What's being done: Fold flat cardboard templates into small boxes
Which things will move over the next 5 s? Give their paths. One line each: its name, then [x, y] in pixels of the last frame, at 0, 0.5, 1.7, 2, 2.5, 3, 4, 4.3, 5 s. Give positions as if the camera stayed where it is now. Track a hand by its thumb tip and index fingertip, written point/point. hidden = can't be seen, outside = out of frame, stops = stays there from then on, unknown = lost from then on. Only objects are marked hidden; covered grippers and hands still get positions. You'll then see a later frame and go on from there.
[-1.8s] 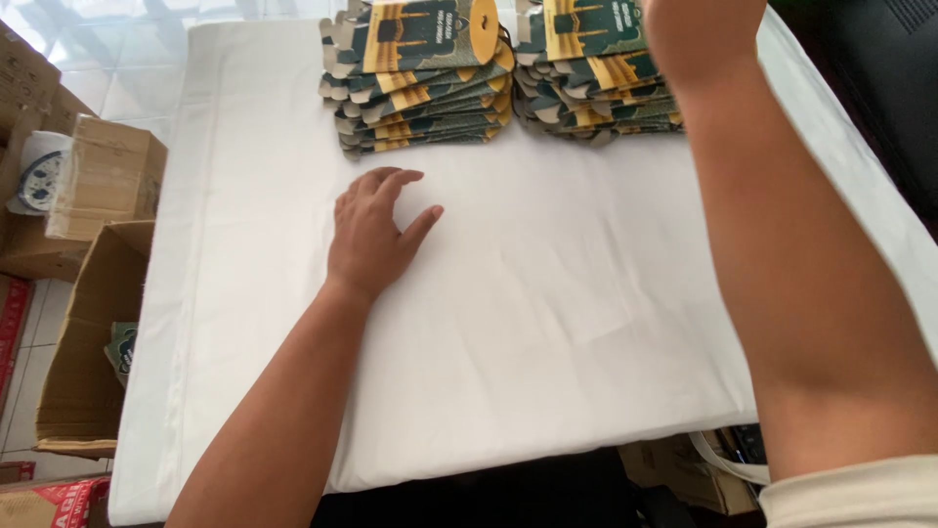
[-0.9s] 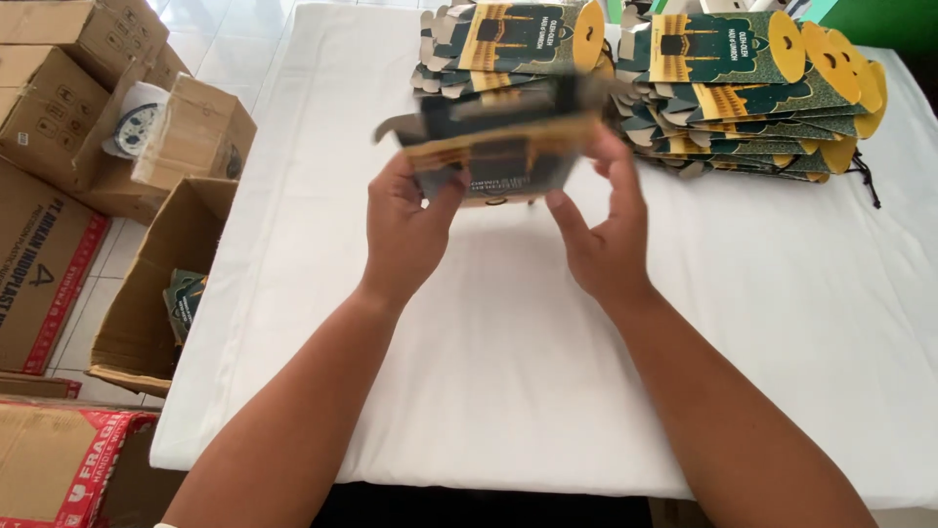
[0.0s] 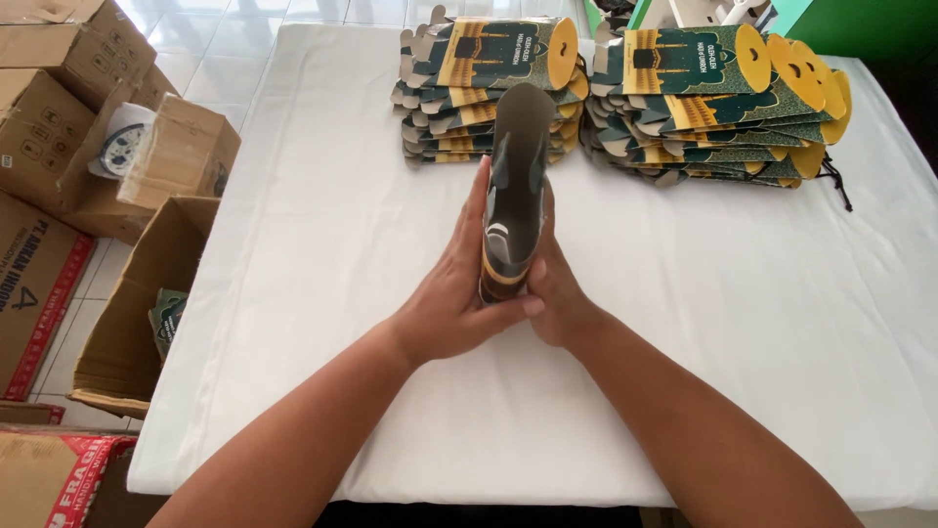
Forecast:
green and gold cardboard box: [514, 198] [490, 189] [511, 215] [505, 215] [507, 192] [516, 194] [517, 196] [505, 202] [503, 200]
left hand: [546, 304]/[486, 159] [520, 248]/[453, 171] [457, 213]/[472, 203] [448, 203]/[465, 190] [490, 256]/[499, 210] [493, 249]/[484, 199] [493, 260]/[486, 223] [453, 221]/[407, 128] [519, 266]/[501, 222]
right hand: [524, 258]/[516, 151] [539, 224]/[577, 159] [573, 210]/[567, 204] [570, 218]/[557, 208] [503, 255]/[550, 213] [525, 243]/[527, 222] [511, 266]/[536, 228] [534, 236]/[577, 210] [533, 265]/[529, 234]

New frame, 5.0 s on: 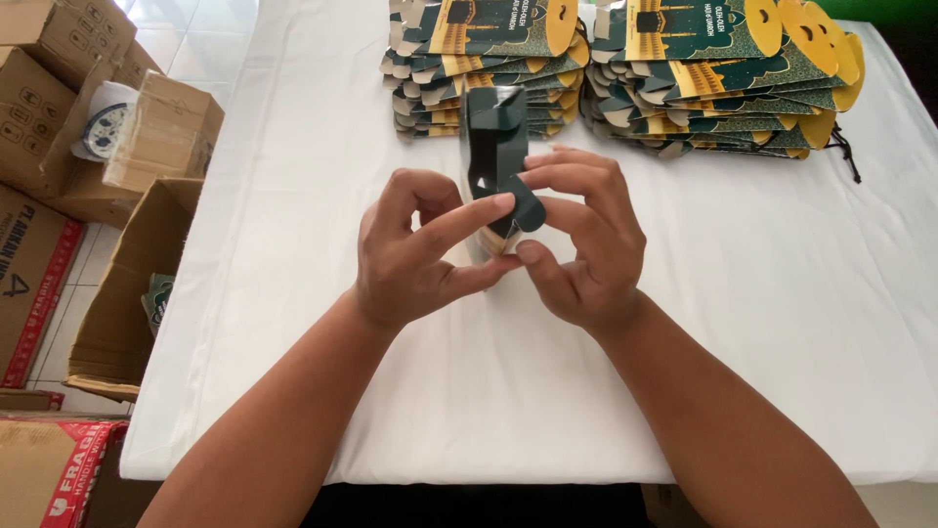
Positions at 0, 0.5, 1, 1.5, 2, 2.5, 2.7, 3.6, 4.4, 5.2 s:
green and gold cardboard box: [497, 173] [501, 179] [501, 177] [495, 157] [523, 179] [520, 184] [522, 184] [492, 177] [490, 176] [496, 154]
left hand: [515, 244]/[496, 197] [498, 233]/[496, 211] [494, 242]/[492, 231] [476, 195]/[430, 160] [489, 201]/[480, 181] [508, 218]/[452, 225] [511, 224]/[457, 229] [507, 214]/[494, 173] [502, 204]/[504, 186] [469, 185]/[453, 149]
right hand: [529, 241]/[525, 209] [525, 224]/[531, 219] [538, 241]/[502, 223] [559, 269]/[576, 174] [535, 185]/[535, 165] [525, 183]/[518, 182] [525, 191]/[523, 198] [541, 194]/[515, 151] [512, 197]/[521, 189] [529, 183]/[547, 136]

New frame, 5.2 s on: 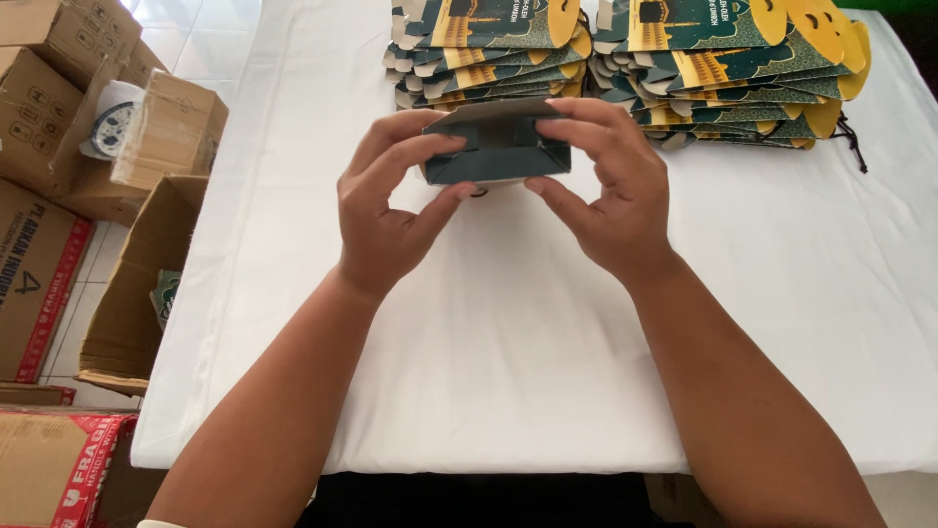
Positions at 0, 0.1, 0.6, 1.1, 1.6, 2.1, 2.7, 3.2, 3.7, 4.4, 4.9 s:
green and gold cardboard box: [497, 147] [492, 149] [484, 153] [500, 153] [524, 176] [520, 176] [503, 161] [497, 161] [498, 180] [502, 190] [472, 110]
left hand: [470, 178]/[454, 142] [465, 177]/[447, 140] [450, 171]/[412, 121] [518, 250]/[486, 152] [504, 248]/[506, 208] [497, 242]/[486, 201] [510, 227]/[490, 186] [515, 227]/[486, 166] [494, 231]/[463, 160] [505, 241]/[469, 173] [433, 148]/[381, 107]
right hand: [529, 176]/[547, 128] [528, 182]/[548, 133] [514, 203]/[568, 118] [547, 199]/[527, 157] [556, 177]/[569, 140] [536, 181]/[544, 160] [525, 192]/[544, 128] [477, 239]/[537, 127] [523, 220]/[549, 132] [527, 227]/[538, 172] [542, 149]/[638, 74]

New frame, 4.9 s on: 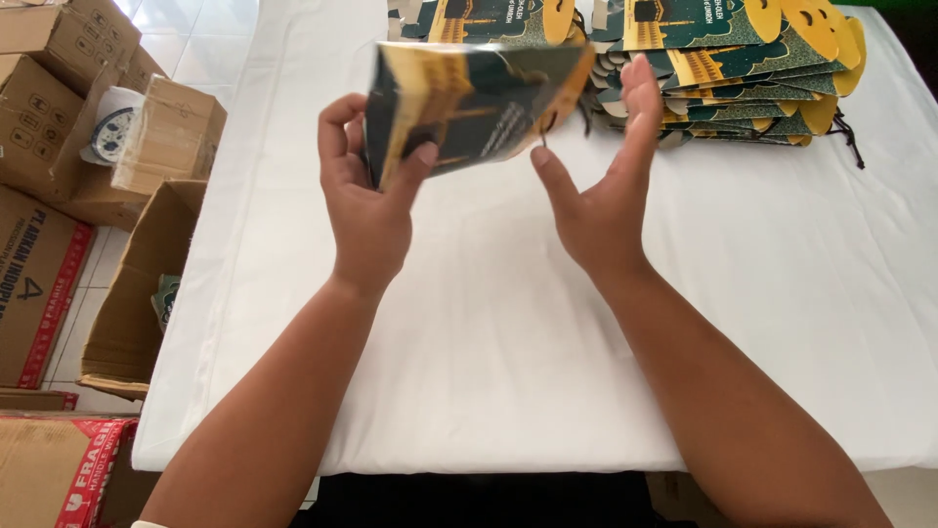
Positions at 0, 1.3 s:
green and gold cardboard box: [469, 111] [502, 168]
left hand: [430, 149]/[379, 110] [507, 217]/[460, 132]
right hand: [539, 149]/[633, 73] [614, 140]/[590, 144]

